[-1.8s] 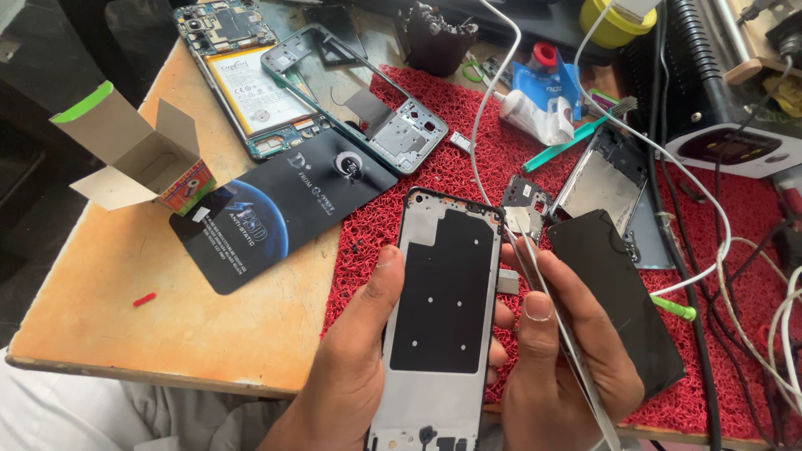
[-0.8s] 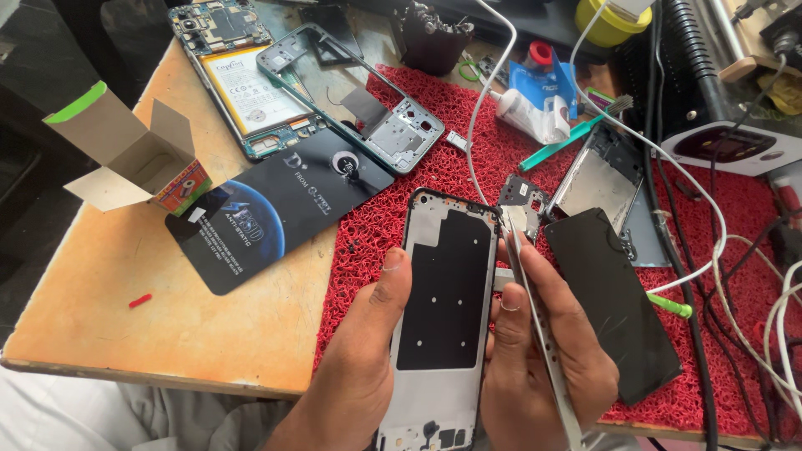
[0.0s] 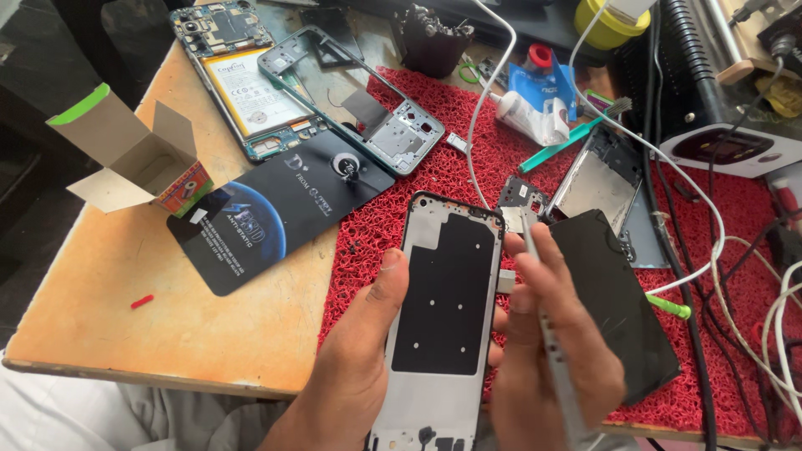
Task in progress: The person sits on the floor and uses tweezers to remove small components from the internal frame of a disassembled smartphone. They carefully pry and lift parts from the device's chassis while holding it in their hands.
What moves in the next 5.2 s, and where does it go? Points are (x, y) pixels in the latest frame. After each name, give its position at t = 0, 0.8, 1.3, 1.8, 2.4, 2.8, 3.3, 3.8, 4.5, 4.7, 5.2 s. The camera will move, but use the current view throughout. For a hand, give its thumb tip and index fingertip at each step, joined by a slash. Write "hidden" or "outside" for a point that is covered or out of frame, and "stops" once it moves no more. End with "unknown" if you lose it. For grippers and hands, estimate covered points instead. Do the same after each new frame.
silver and black phone frame: (437, 328) (438, 329) (434, 332) (430, 339) (432, 347) (431, 358) (430, 363) (428, 365) (434, 365) (435, 365) (433, 372)
metal tweezers: (549, 336) (550, 338) (564, 332) (582, 321) (594, 313) (598, 321) (608, 339) (603, 345) (615, 339) (621, 343) (613, 342)
left hand: (390, 256)/(476, 262) (392, 263)/(458, 265) (387, 255)/(473, 273) (384, 252)/(481, 275) (389, 254)/(489, 284) (395, 259)/(497, 287) (390, 265)/(499, 290) (394, 269)/(502, 294) (407, 279)/(487, 318) (405, 280)/(488, 313) (406, 281)/(504, 309)
right hand: (525, 292)/(529, 260) (517, 296)/(532, 259) (529, 295)/(538, 260) (552, 295)/(556, 260) (574, 296)/(569, 259) (586, 299)/(573, 261) (596, 310)/(578, 281) (590, 313)/(576, 289) (609, 310)/(610, 289) (616, 314)/(612, 294) (610, 311)/(596, 291)

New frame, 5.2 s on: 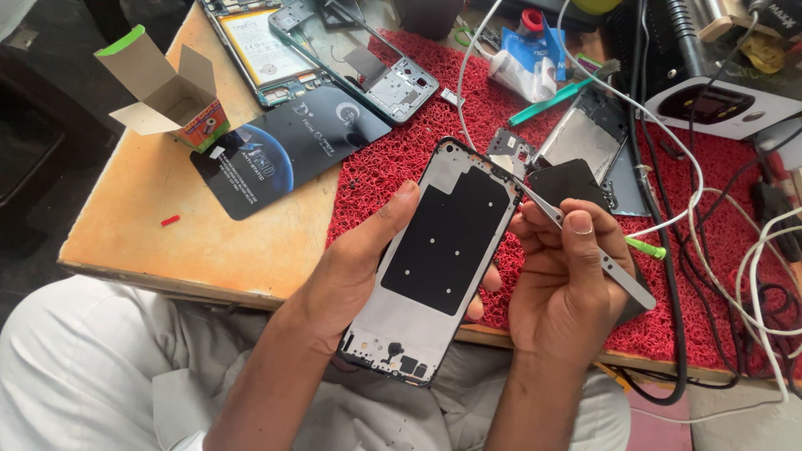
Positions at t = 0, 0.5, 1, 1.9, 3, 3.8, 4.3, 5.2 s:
silver and black phone frame: (431, 263) (434, 266) (434, 267) (387, 238) (369, 240) (386, 242) (412, 252) (417, 255)
metal tweezers: (586, 246) (587, 241) (586, 241) (573, 307) (590, 360) (411, 431) outside (441, 442)
left hand: (408, 184)/(491, 211) (414, 196)/(484, 226) (415, 200)/(479, 239) (316, 166)/(423, 165) (301, 162)/(402, 165) (322, 170)/(424, 182) (352, 186)/(451, 198) (358, 186)/(460, 198)
right hand: (583, 218)/(573, 205) (593, 218)/(578, 202) (592, 223)/(582, 204) (543, 272)/(530, 273) (571, 325)/(559, 319) (370, 372)/(369, 372) (513, 417)/(543, 429) (406, 397)/(413, 385)

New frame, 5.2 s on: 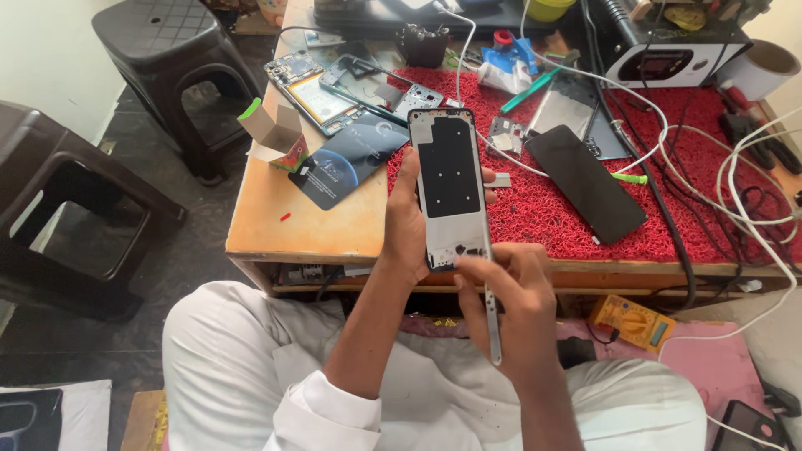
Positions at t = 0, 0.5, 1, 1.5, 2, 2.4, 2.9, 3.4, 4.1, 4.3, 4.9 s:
silver and black phone frame: (450, 189) (446, 190) (452, 193) (460, 191) (459, 194) (454, 190) (460, 172) (452, 174) (379, 219) (397, 227) (401, 228)
metal tweezers: (490, 298) (481, 314) (479, 299) (479, 295) (489, 295) (586, 297) (559, 270) (563, 267) (512, 282) (500, 362) (485, 367)
left hand: (405, 149)/(470, 146) (402, 150)/(467, 146) (409, 154)/(472, 153) (424, 154)/(477, 164) (424, 157)/(477, 163) (407, 156)/(472, 152) (412, 147)/(478, 147) (409, 156)/(467, 158) (346, 165)/(391, 179) (341, 197)/(390, 198) (353, 201)/(383, 200)
right hand: (460, 278)/(463, 261) (456, 281)/(457, 272) (453, 282)/(454, 270) (455, 279)/(457, 271) (465, 278)/(468, 271) (560, 276)/(561, 257) (538, 273)/(533, 257) (546, 262)/(541, 250) (517, 290)/(515, 268) (520, 355)/(495, 354) (504, 364)/(481, 365)

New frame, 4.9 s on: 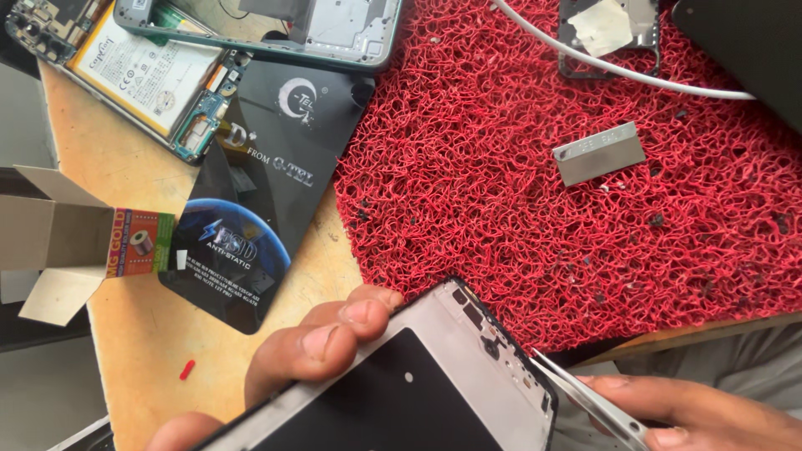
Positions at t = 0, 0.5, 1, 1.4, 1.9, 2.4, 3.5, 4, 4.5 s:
silver and black phone frame: (382, 411) (385, 409) (384, 410) (385, 408) (381, 409) (347, 398) stops
metal tweezers: (601, 410) (596, 408) (596, 410) (596, 411) (597, 409) (599, 410) (550, 402) (536, 399) (532, 387)
left hand: (260, 386)/(323, 358) (313, 392)/(333, 364) (334, 368)/(349, 357) (226, 395)/(333, 351) (201, 396)/(331, 355) (217, 364)/(323, 327) (279, 353)/(311, 335) (298, 371)/(329, 335) (279, 365)/(328, 328)
right hand: (638, 418)/(593, 394) (639, 420)/(593, 396) (641, 424)/(593, 399) (641, 426)/(594, 401) (647, 424)/(597, 399) (643, 419)/(597, 398) (580, 438)/(559, 399) (561, 431)/(528, 383) (573, 414)/(546, 379)

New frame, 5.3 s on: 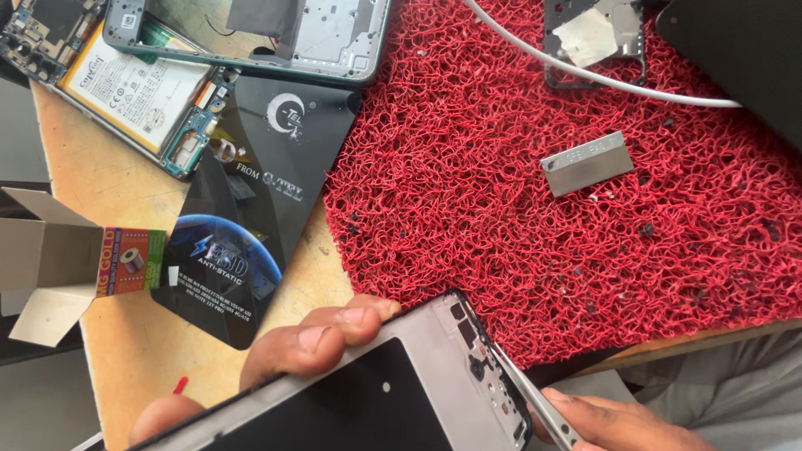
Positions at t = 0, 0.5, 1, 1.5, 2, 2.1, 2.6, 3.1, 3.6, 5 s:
silver and black phone frame: (348, 413) (364, 421) (365, 424) (345, 419) (346, 416) (347, 417) (352, 419) (364, 419) stops
metal tweezers: (548, 411) (543, 408) (545, 397) (548, 384) (571, 409) (566, 407) (550, 407) (557, 410) (536, 386) (552, 394)
left hand: (289, 394)/(317, 356) (358, 356)/(355, 351) (366, 355)/(367, 356) (327, 367)/(328, 349) (300, 375)/(326, 348) (295, 377)/(328, 349) (306, 385)/(324, 361) (344, 372)/(339, 355) (357, 335)/(370, 328) (339, 368)/(337, 357)
right hand: (563, 400)/(539, 410) (576, 431)/(544, 398) unknown

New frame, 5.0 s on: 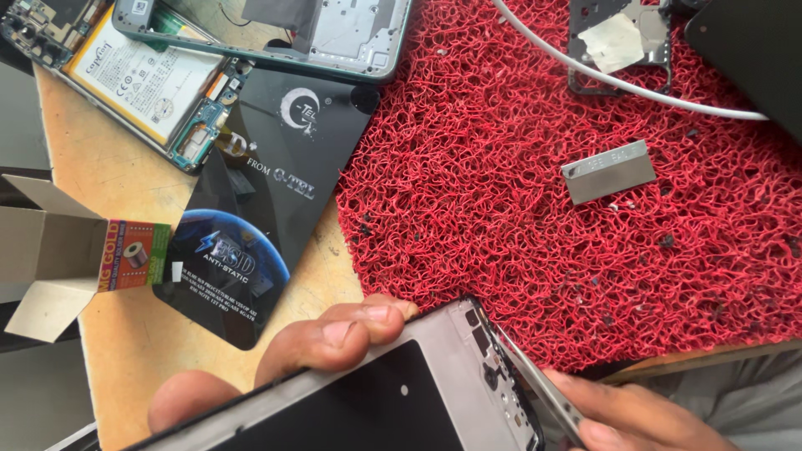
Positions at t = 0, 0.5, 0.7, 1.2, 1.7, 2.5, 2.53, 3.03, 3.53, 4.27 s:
silver and black phone frame: (367, 417) (378, 421) (416, 405) (344, 427) (328, 444) (323, 436) (323, 435) (319, 420) (322, 407) (302, 427)
metal tweezers: (551, 400) (653, 402) (580, 394) hidden hidden (744, 408) (753, 407) (661, 414) (662, 423) (642, 415)
left hand: (345, 369)/(344, 357) (358, 373)/(361, 358) (350, 419)/(341, 398) (330, 371)/(361, 340) (231, 351)/(279, 301) (234, 314)/(349, 300) (237, 311)/(355, 309) (244, 308)/(365, 305) (251, 298)/(365, 272) (222, 357)/(255, 298)
right hand: (595, 426)/(566, 388) (583, 435)/(563, 391) (570, 435)/(551, 377) (559, 423)/(522, 337) outside/(559, 361) (742, 429)/(749, 390) (736, 425)/(744, 391) (707, 439)/(684, 397) outside/(719, 423) outside/(687, 416)

